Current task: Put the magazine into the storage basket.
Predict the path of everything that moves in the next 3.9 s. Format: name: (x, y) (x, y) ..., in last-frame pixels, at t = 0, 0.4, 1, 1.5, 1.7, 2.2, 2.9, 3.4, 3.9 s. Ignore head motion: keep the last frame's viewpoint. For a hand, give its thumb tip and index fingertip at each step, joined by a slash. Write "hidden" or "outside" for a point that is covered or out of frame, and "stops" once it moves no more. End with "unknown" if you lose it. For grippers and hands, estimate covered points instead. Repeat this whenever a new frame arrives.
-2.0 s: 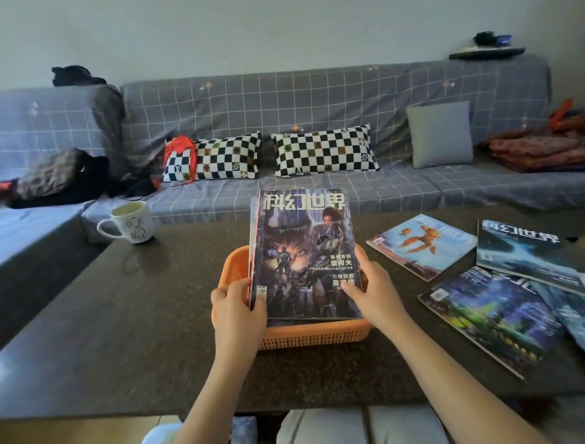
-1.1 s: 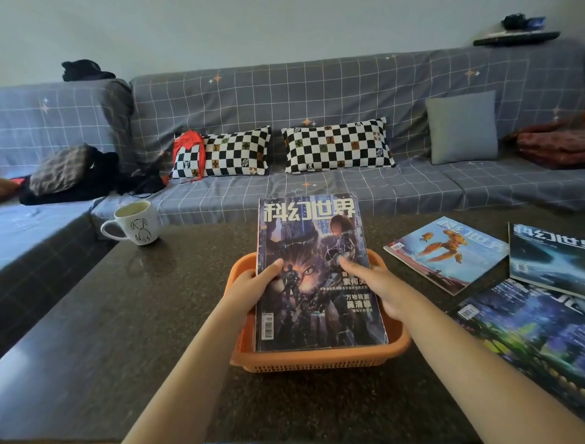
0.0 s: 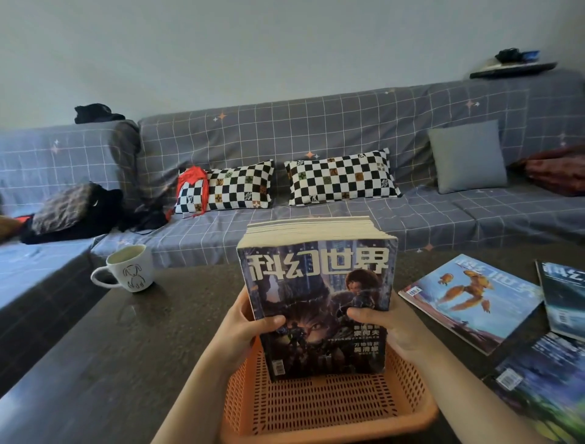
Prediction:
magazine with purple-green forest cover: (544, 385) (544, 385) (544, 385) (544, 385) (544, 385) (544, 385) (544, 385) (544, 400) (560, 421)
left hand: (289, 326)/(278, 284) (292, 307)/(272, 274) (288, 302)/(263, 271) (286, 301)/(262, 273) (288, 299)/(262, 273) (268, 330)/(254, 330) (470, 378)/(469, 356) (540, 400)/(519, 372) (551, 411)/(535, 416)
right hand: (348, 321)/(347, 281) (339, 311)/(340, 275) (335, 306)/(334, 282) (327, 317)/(331, 292) (328, 317)/(333, 289) (365, 336)/(383, 289) (509, 389)/(497, 361) outside outside

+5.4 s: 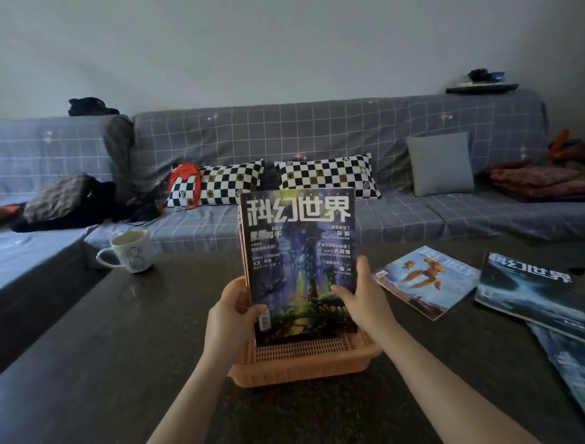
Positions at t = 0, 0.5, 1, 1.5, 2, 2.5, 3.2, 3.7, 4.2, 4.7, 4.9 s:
stack of sci-fi magazines: (294, 271) (294, 271) (289, 210) (290, 208) (290, 209) (282, 211) stops
magazine with purple-green forest cover: (301, 265) (296, 284) (296, 285) (296, 284) (296, 283) (287, 271) stops
light blue magazine with orange robot cover: (428, 278) (428, 278) (428, 278) (428, 278) (428, 278) (428, 278) (428, 278) (431, 280) (427, 284) (427, 262) (417, 253)
left hand: (263, 303)/(254, 288) (254, 312)/(245, 313) (269, 283)/(261, 268) (275, 279)/(263, 263) (276, 277)/(260, 261) (275, 298)/(263, 290) (436, 280)/(423, 268) (413, 278)/(390, 262) (406, 277)/(388, 265) (401, 262)/(383, 256) (386, 259)/(365, 253)
right hand: (330, 285)/(343, 261) (323, 298)/(333, 274) (312, 283)/(325, 263) (306, 281)/(312, 265) (309, 276)/(314, 265) (337, 292)/(350, 267) (466, 298)/(467, 293) (441, 297)/(464, 294) (441, 301)/(465, 296) (448, 300)/(451, 302) (440, 295)/(444, 292)

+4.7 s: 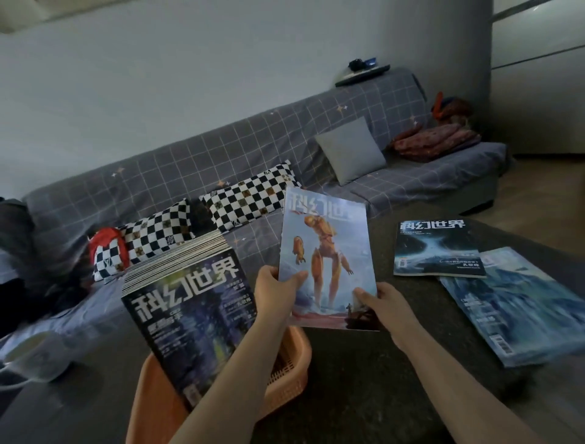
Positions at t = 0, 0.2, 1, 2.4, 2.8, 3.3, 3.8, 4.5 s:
light blue magazine with orange robot cover: (327, 260) (309, 257) (210, 310) (228, 323) (228, 323) (216, 319) stops
left hand: (303, 270)/(285, 270) (277, 276)/(256, 278) (167, 358)/(155, 353) (190, 356)/(172, 341) (188, 356)/(176, 343) (215, 355)/(216, 349) (367, 295)/(364, 281) (402, 262)/(393, 263)
right hand: (355, 289)/(361, 288) (338, 291)/(344, 285) (238, 330)/(245, 304) (243, 330)/(247, 305) (242, 332)/(248, 309) (278, 319)/(280, 298) (403, 291)/(404, 276) (465, 274)/(487, 268)

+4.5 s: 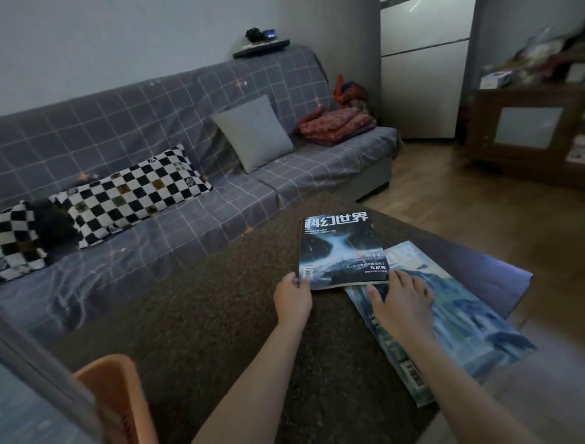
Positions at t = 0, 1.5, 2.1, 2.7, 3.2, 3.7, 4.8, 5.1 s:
dark magazine with glowing space cover: (342, 249) (167, 347) outside outside outside outside outside outside
left hand: (305, 273)/(296, 273) outside outside outside outside outside outside outside
right hand: (371, 282)/(392, 268) (215, 421)/(208, 365) outside outside outside/(38, 403) outside/(18, 411) outside/(27, 419) outside

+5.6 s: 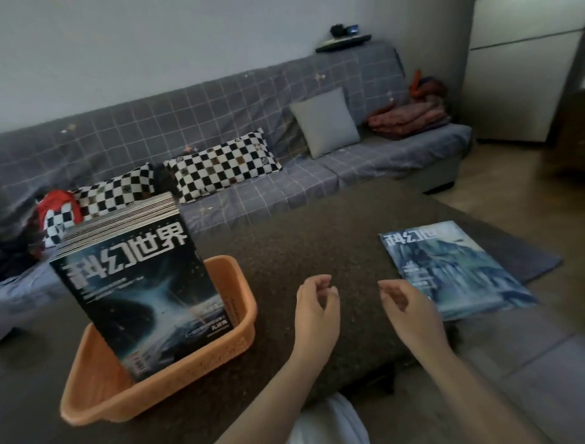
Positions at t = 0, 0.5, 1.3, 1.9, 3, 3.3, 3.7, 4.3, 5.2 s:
stack of sci-fi magazines: (117, 221) (117, 221) (117, 221) (117, 221) (117, 221) (133, 215) (128, 217) (116, 222) (141, 208)
blue magazine with waterfall cover: (452, 268) (448, 265) (410, 279) (230, 261) (146, 300) (153, 300) (155, 301) (157, 299) (182, 281)
orange plastic storage basket: (169, 371) (169, 371) (169, 371) (169, 371) (169, 371) (169, 371) (169, 371) (169, 371) (189, 354)
left hand: (333, 287)/(330, 274) (413, 282)/(400, 274) (387, 289)/(370, 281) (205, 294)/(194, 284) (127, 340)/(100, 352) (123, 335)/(100, 327) (127, 324)/(114, 304) (95, 365)/(50, 357) (121, 361)/(124, 343)
right hand: (380, 294)/(376, 282) (451, 284)/(476, 271) (426, 301)/(465, 278) (260, 281)/(296, 240) (196, 297)/(202, 268) (192, 300)/(201, 264) (190, 297)/(203, 265) (215, 300)/(223, 270) (252, 299)/(263, 283)

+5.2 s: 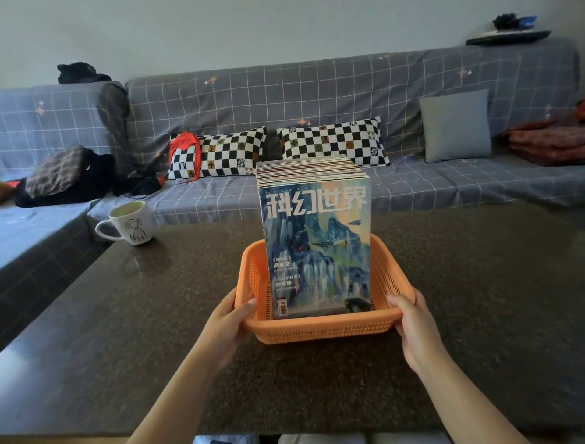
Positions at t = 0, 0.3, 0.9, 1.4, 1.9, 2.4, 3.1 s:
stack of sci-fi magazines: (307, 168) (353, 157) (451, 140) (502, 131) (529, 125) stops
blue magazine with waterfall cover: (318, 249) (357, 234) (455, 208) (503, 193) (534, 184) (536, 181) (541, 181)
orange plastic storage basket: (322, 322) (369, 300) (475, 258) (526, 236) (550, 227) (551, 222) (549, 220)
left hand: (256, 301)/(257, 286) (299, 284)/(298, 269) (405, 246)/(406, 234) (464, 226)/(456, 216) (498, 215)/(484, 207) (497, 213)/(482, 203) (497, 210)/(474, 212)
right hand: (387, 293)/(396, 280) (424, 281)/(435, 271) (512, 251)/(537, 251) (571, 234)/outside outside outside (566, 217)/outside

